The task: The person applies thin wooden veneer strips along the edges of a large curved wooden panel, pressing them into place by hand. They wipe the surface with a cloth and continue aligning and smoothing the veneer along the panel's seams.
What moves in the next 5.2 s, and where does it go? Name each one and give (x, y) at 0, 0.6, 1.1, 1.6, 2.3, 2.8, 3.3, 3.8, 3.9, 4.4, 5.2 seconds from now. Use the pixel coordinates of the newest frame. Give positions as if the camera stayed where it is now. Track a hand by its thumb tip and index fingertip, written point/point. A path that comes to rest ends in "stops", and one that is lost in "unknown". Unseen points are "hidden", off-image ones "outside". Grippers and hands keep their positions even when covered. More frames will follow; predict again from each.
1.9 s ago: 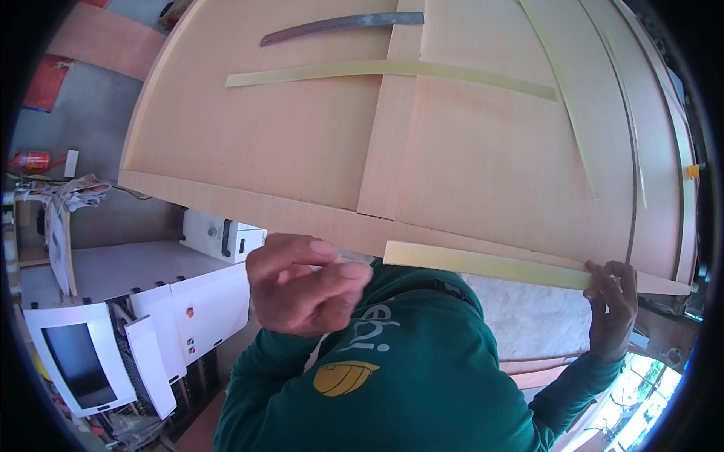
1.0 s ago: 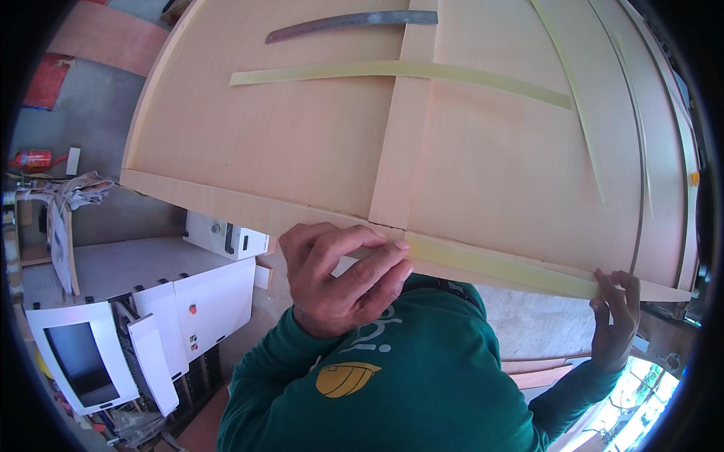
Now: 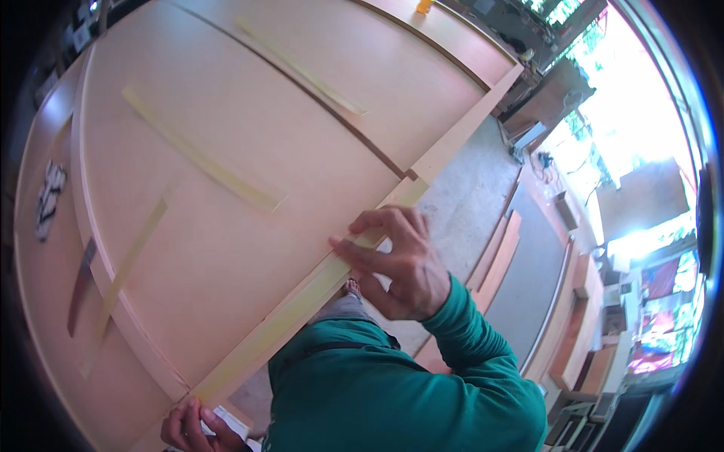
long yellowish veneer strip: (303, 302) (290, 292) (290, 297) (288, 315) (301, 310) (300, 273) (272, 302) (295, 285) (299, 276) (322, 272) (433, 69)
left hand: (205, 405)/(191, 397) (190, 415)/(175, 406) (181, 415)/(166, 410) (213, 404)/(201, 398) (230, 397)/(220, 390) (192, 396)/(179, 385) (173, 413)/(162, 406) (176, 410)/(165, 404) (179, 407)/(168, 401) (192, 413)/(179, 407) (103, 405)/(100, 393)
right hand: (372, 276)/(338, 247) (362, 271)/(362, 243) (369, 260)/(370, 238) (391, 238)/(384, 219) (414, 228)/(409, 227) (360, 249)/(353, 229) (363, 256)/(350, 234) (406, 204)/(401, 180) (401, 202)/(396, 172) (444, 187)/(437, 156) (487, 105)/(491, 101)

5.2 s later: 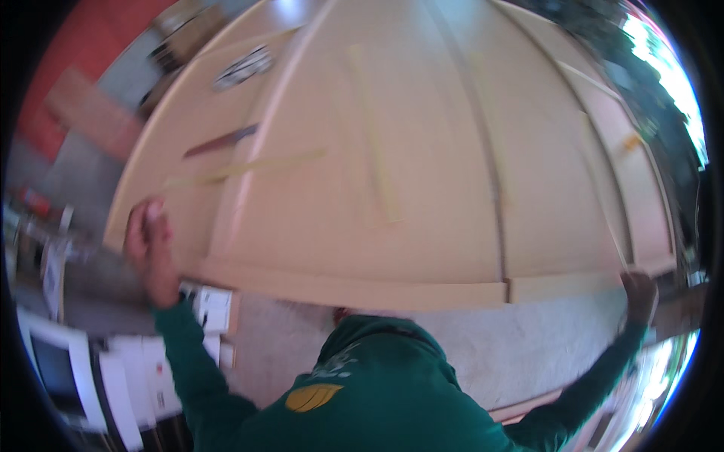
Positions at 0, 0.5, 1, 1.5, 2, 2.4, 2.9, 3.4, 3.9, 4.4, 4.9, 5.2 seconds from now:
yellowish veneer strip: (243, 168) (253, 169) (277, 161) (209, 191) (182, 209) (186, 203) (238, 227) (266, 212) (299, 216) (362, 261) (377, 269) (398, 262)
yellowish veneer strip: (373, 136) (373, 136) (373, 136) (373, 136) (373, 120) (411, 126) (421, 110) (418, 100) stops
left hand: (152, 210)/(159, 204) (179, 187)/(177, 167) (213, 185)/(218, 168) (138, 215)/(139, 193) (131, 259)/(126, 240) (135, 253)/(130, 234) (163, 244)/(162, 221) (191, 233)/(186, 209) (232, 234)/(230, 210) (295, 266)/(299, 243) (348, 282)/(367, 259) (360, 276)/(374, 254)
right hand: (624, 277)/(630, 276) (636, 279)/(640, 269) (580, 262)/(591, 229) (401, 224)/(426, 198) (438, 189)/(451, 178) (436, 208)/(452, 196) (429, 181)/(450, 169) (461, 364)/(491, 325) (513, 359)/(559, 308) (533, 362)/(593, 306) (449, 318)/(477, 269) (403, 274)/(396, 241)

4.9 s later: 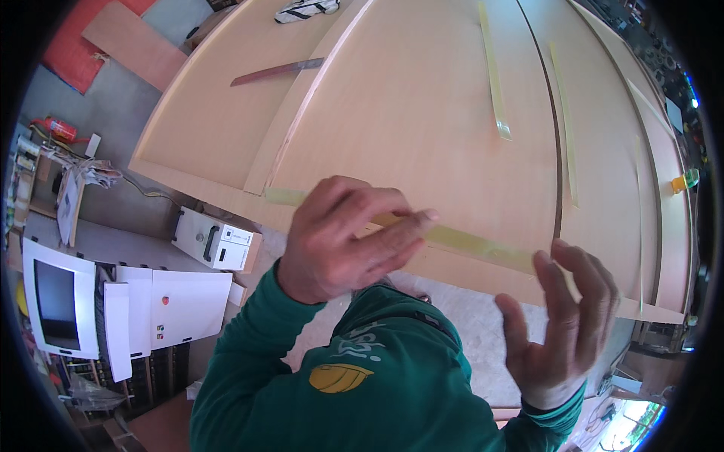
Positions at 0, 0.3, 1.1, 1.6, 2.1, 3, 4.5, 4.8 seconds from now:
yellowish veneer strip: (424, 231) (425, 219) (559, 168) (574, 187) (432, 221) (361, 223) (348, 234) (342, 229)
left hand: (399, 238)/(431, 216) (417, 234)/(443, 212) (184, 130)/(187, 119) (196, 121)/(195, 112) (244, 148)/(244, 125) (264, 210)/(273, 190) (258, 235)/(263, 215) (261, 234)/(260, 214)
right hand: (503, 300)/(546, 253) (464, 241)/(467, 203) (614, 249)/(619, 204) (620, 260)/(628, 224) (492, 239)/(483, 204) (435, 246)/(422, 226) (418, 263)/(403, 233) (417, 261)/(400, 230)

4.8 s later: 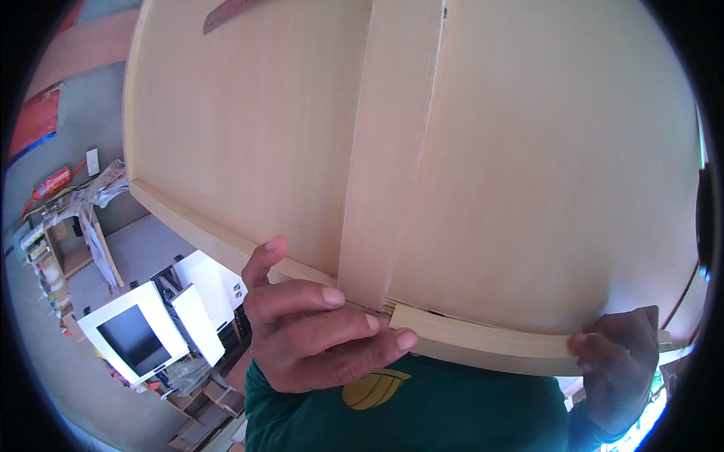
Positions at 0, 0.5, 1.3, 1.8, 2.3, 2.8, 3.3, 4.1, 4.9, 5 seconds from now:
yellowish veneer strip: (526, 344) (521, 344) (514, 350) (515, 349) (514, 345) (542, 320) (575, 298) (557, 322) (523, 329) (523, 328)
left hand: (406, 338)/(413, 343) (396, 339)/(406, 341) (391, 338)/(400, 341) (389, 337)/(394, 340) (385, 334)/(391, 333) (396, 328)/(387, 313) (397, 345)/(374, 340) (430, 324)/(436, 314) (400, 283)/(407, 273) (396, 287)/(404, 276)
right hand: (578, 349)/(583, 345) (579, 349)/(573, 346) (565, 362)/(564, 354) (566, 358)/(566, 347) (576, 354)/(606, 329) (606, 314)/(604, 302) (653, 313)/(648, 293) (635, 327)/(634, 310) (585, 337)/(578, 338) (582, 334)/(577, 337)

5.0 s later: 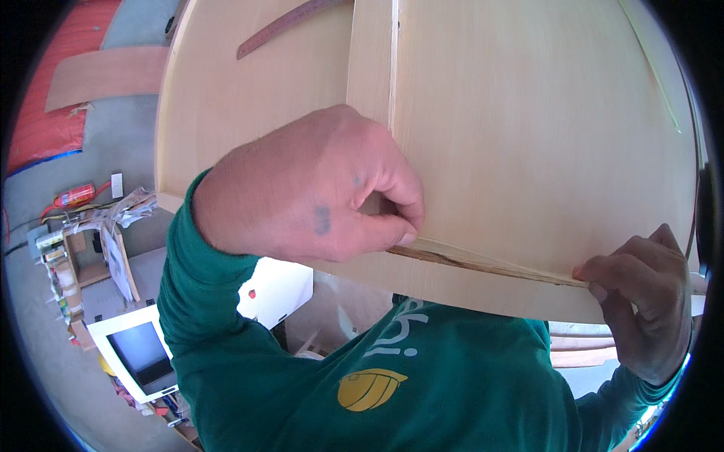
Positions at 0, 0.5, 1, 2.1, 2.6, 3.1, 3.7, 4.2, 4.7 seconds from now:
yellowish veneer strip: (526, 268) (522, 272) (516, 269) (516, 265) (526, 246) hidden hidden (673, 98) (612, 276)
left hand: (392, 237)/(399, 227) (380, 246)/(389, 235) (378, 243)/(386, 236) (382, 236)/(383, 230) (396, 227)/(401, 218) unknown
right hand: (597, 277)/(592, 279) (581, 278)/(579, 276) (575, 276)/(577, 275) (592, 272)/(587, 273) (609, 255)/(602, 260) unknown

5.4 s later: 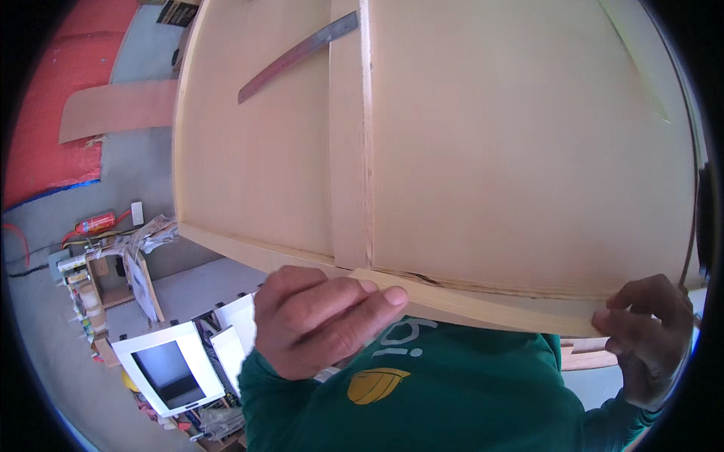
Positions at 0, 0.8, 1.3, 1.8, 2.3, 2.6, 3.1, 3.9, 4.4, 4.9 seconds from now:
yellowish veneer strip: (515, 316) (524, 321) (510, 312) (511, 312) (511, 308) (510, 309) (513, 292) (500, 266) (504, 273) (510, 279)
left hand: (386, 299)/(405, 293) (433, 317)/(432, 312) (429, 292)/(422, 291) (431, 292)/(419, 294) (433, 293)/(417, 300) (434, 299)/(416, 305) (394, 303)/(402, 276) (377, 259)/(393, 255) (375, 253)/(388, 252) (370, 261)/(386, 257)
right hand: (599, 347)/(603, 326) (613, 320)/(609, 305) (612, 314)/(604, 297) (613, 317)/(602, 296) (604, 312)/(596, 286) (602, 312)/(597, 278) (607, 284)/(596, 267) (609, 256)/(598, 263) (603, 260)/(595, 264) (603, 270)/(593, 260)

